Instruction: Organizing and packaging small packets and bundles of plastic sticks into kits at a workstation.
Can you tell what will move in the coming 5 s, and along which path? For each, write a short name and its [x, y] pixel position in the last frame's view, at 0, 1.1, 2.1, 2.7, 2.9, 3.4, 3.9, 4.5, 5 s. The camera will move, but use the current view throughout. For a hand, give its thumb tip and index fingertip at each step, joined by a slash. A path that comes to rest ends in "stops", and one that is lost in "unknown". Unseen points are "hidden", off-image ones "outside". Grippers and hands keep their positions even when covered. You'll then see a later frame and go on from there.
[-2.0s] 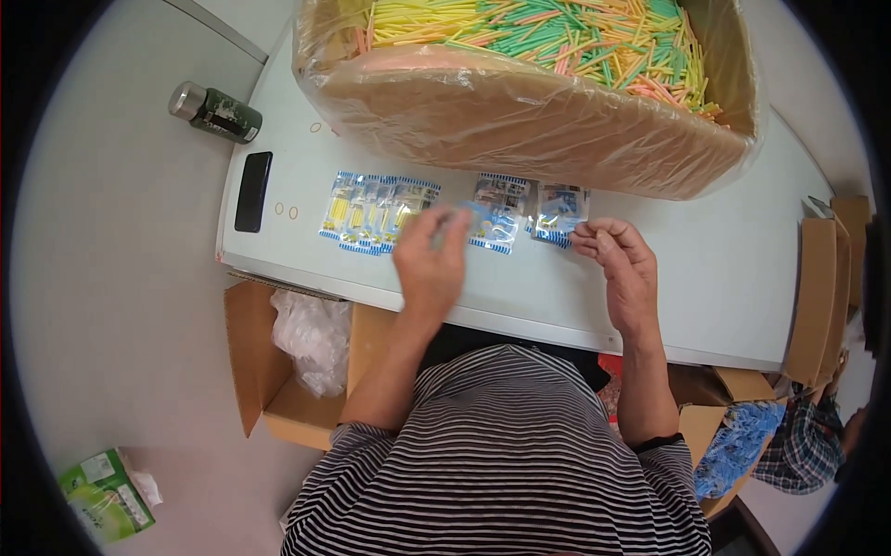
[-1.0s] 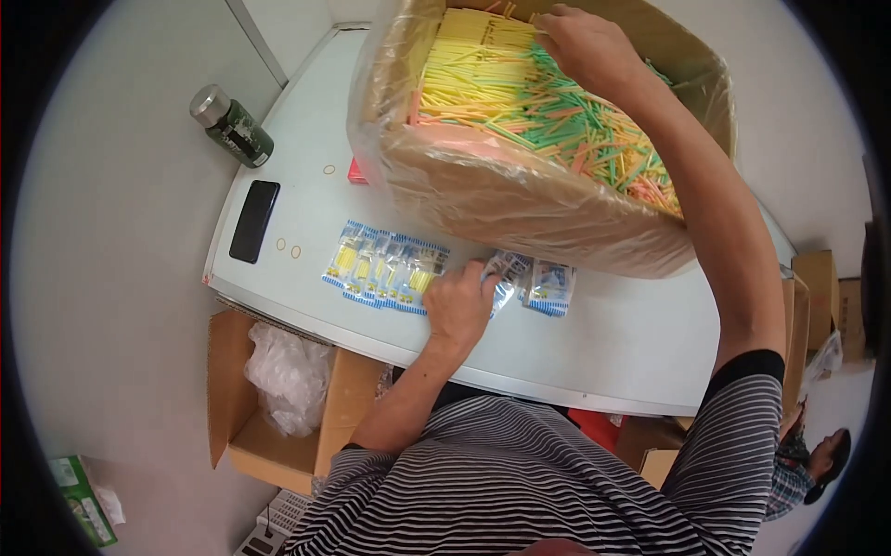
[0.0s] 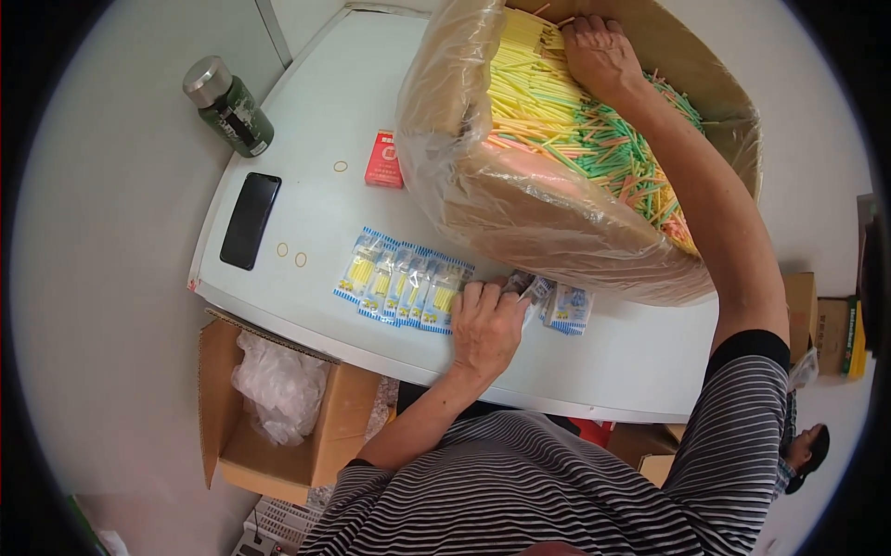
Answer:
blue and clear plastic packet: [522, 292] [618, 362] [528, 306] [528, 302] [525, 314] [562, 359] [574, 393] [577, 386] [582, 381]
blue and clear plastic packet: hidden [634, 338] [535, 304] stops
bundle of yellow plastic sticks: hidden [570, 408] [632, 330] [633, 331] [643, 337] [640, 340] [647, 363] [613, 360] [577, 382]
left hand: [523, 304]/[514, 298] [604, 339]/[600, 345] [517, 288]/[511, 270] [512, 283]/[509, 276] [514, 299]/[513, 300] [556, 349]/[554, 354] [572, 381]/[567, 385] [577, 381]/[573, 376] [573, 376]/[571, 368]
right hand: [577, 41]/[574, 30] [574, 381]/[554, 391] [627, 321]/[615, 315] [631, 321]/[617, 315] [642, 324]/[630, 315] [641, 327]/[628, 321] [664, 348]/[646, 347] [609, 353]/[591, 351] [611, 339]/[578, 326]

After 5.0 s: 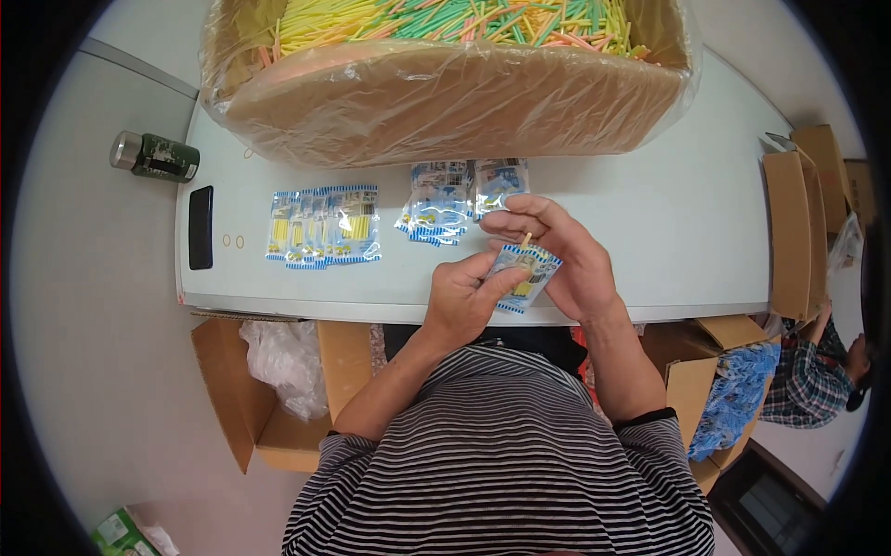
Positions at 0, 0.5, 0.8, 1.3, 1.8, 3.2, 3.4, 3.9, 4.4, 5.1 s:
blue and clear plastic packet: [522, 275] [488, 258] [355, 212] stops
blue and clear plastic packet: [439, 199] [439, 199] [439, 199] [439, 199] [433, 197] [463, 199] [453, 186] [434, 205] [446, 222] [482, 248]
bundle of yellow plastic sticks: [522, 278] [489, 267] [433, 248] [353, 223] stops
bundle of yellow plastic sticks: hidden hidden hidden hidden hidden [475, 302] [489, 265] [581, 191] [627, 198] [571, 217]
left hand: [520, 273]/[522, 264] [480, 248]/[482, 236] [369, 201]/[358, 196] [438, 193]/[406, 190] [439, 188]/[429, 202] [440, 186]/[460, 203] [444, 187]/[453, 203] [420, 190]/[425, 193] [436, 216]/[439, 221] [471, 238]/[474, 236]
right hand: [545, 213]/[501, 209] [525, 250]/[516, 220] [506, 258]/[505, 241] [584, 212]/[577, 206] outside [458, 270]/[452, 302] [481, 263]/[469, 287] [576, 192]/[570, 175] [632, 185]/[614, 179] [582, 204]/[559, 199]

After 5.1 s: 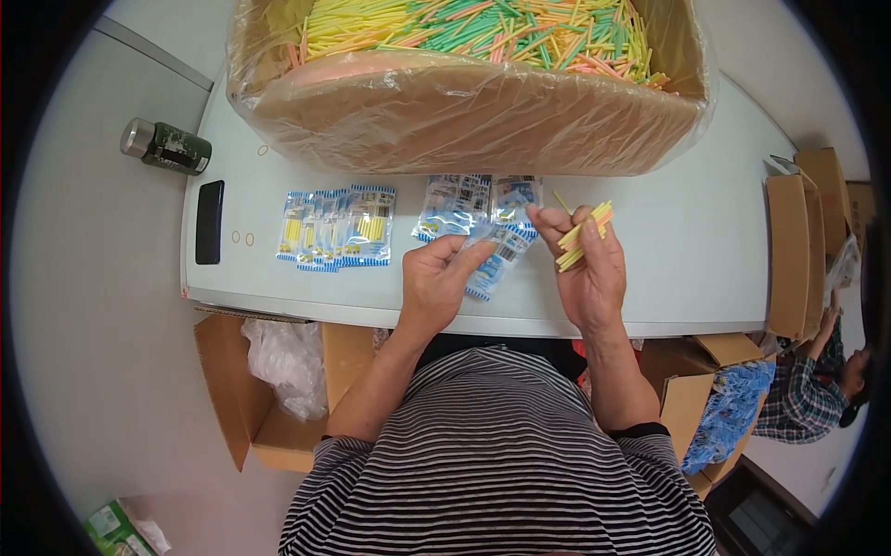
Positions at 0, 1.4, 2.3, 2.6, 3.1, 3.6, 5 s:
blue and clear plastic packet: [494, 260] [506, 277] [499, 267] [480, 271] [352, 233] [367, 232] [367, 232]
blue and clear plastic packet: [455, 206] [455, 206] [455, 206] [455, 206] [455, 206] [455, 206] [427, 216]
bundle of yellow plastic sticks: [583, 235] [510, 272] [500, 274] [485, 283] [422, 259] [365, 238] [365, 238]
left hand: [485, 249]/[487, 248] [505, 274]/[503, 249] [496, 272]/[493, 245] [480, 282]/[468, 253] [372, 218]/[348, 198] [443, 206]/[417, 192] [431, 211]/[422, 211]
right hand: [594, 223]/[573, 217] [540, 212]/[488, 217] [533, 260]/[531, 257] [513, 264]/[507, 256] [593, 222]/[590, 219] [580, 206]/[581, 198] outside

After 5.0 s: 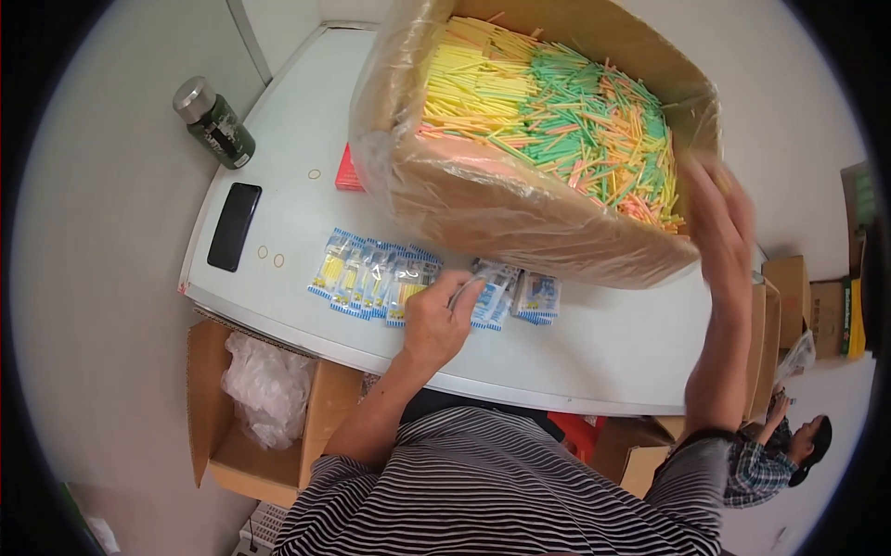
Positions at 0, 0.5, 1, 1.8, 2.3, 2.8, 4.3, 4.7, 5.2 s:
blue and clear plastic packet: [471, 289] [500, 308] [475, 323] [477, 313] [489, 310] [501, 323] [480, 339] [419, 280] [438, 277]
bundle of yellow plastic sticks: hidden [474, 27] [565, 7] [615, 314] [595, 322] [604, 328] [486, 342] [428, 288] hidden
left hand: [477, 287]/[467, 284] [494, 305]/[485, 301] [475, 320]/[467, 313] [470, 308]/[477, 308] [480, 301]/[488, 303] [498, 318]/[491, 328] [483, 336]/[483, 325] [432, 270]/[415, 247] [490, 293]/[468, 287]
right hand: [688, 172]/[678, 168] [476, 38]/[491, 30] [567, 27]/[577, 46] [604, 314]/[595, 305] [588, 317]/[585, 310] [613, 318]/[603, 311] [571, 327]/[559, 301] [558, 317]/[555, 308] [645, 287]/[644, 276]

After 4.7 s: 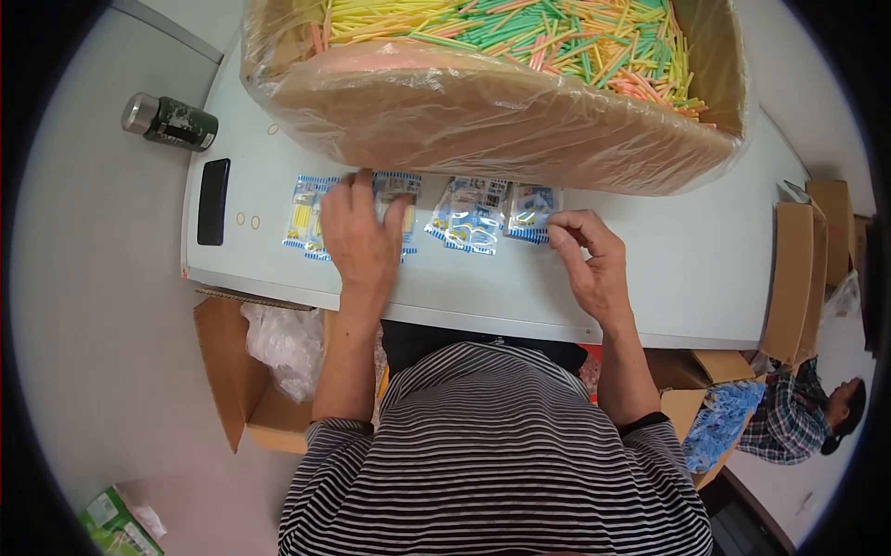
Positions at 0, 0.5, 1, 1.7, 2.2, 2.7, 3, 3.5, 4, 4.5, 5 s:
blue and clear plastic packet: [473, 214] [473, 214] [458, 207] [385, 240] [524, 225] [494, 224] [500, 230] [525, 279] [532, 294] [536, 298] [523, 281]
bundle of yellow and orange plastic sticks: hidden hidden hidden outside [569, 259] [624, 233] [595, 251] [627, 240] [577, 248] [576, 248] [523, 281]
left hand: [403, 198]/[378, 177] [481, 213]/[455, 210] [474, 220]/[464, 224] [411, 253]/[423, 246] [507, 219]/[511, 227] [475, 214]/[472, 220] [486, 218]/[490, 227] [520, 271]/[502, 284] [531, 283]/[509, 299] [532, 288]/[517, 300] [525, 283]/[525, 265]
right hand: [558, 234]/[554, 224] [646, 192]/[639, 176] outside [627, 36]/[605, 65] [563, 261]/[550, 266] [629, 224]/[615, 218] [618, 236]/[602, 230] [652, 229]/[632, 219] [597, 235]/[575, 231] [591, 238]/[571, 234] [543, 241]/[513, 223]

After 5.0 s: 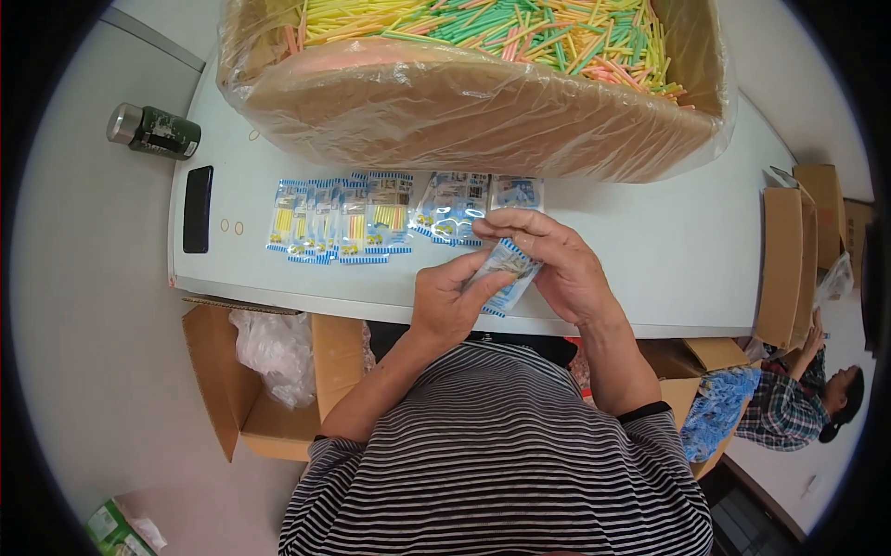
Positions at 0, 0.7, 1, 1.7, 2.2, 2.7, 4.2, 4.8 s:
blue and clear plastic packet: [504, 275] [401, 204] [376, 210] [342, 214] stops
blue and clear plastic packet: [454, 206] [454, 206] [454, 206] [454, 206] [449, 205] [438, 203] [575, 232] [583, 229]
bundle of yellow and orange plastic sticks: [504, 275] [417, 234] [386, 219] [342, 221] stops
left hand: [506, 277]/[506, 259] [404, 207]/[390, 197] [378, 203]/[360, 187] [462, 214]/[430, 203] [460, 212]/[447, 213] [457, 210]/[444, 215] [551, 230]/[546, 241] [552, 223]/[552, 231]
right hand: [521, 233]/[491, 217] [509, 228]/[494, 206] [496, 252]/[488, 237] [608, 42]/[597, 23] outside outside [521, 269]/[505, 291] [532, 260]/[528, 293]

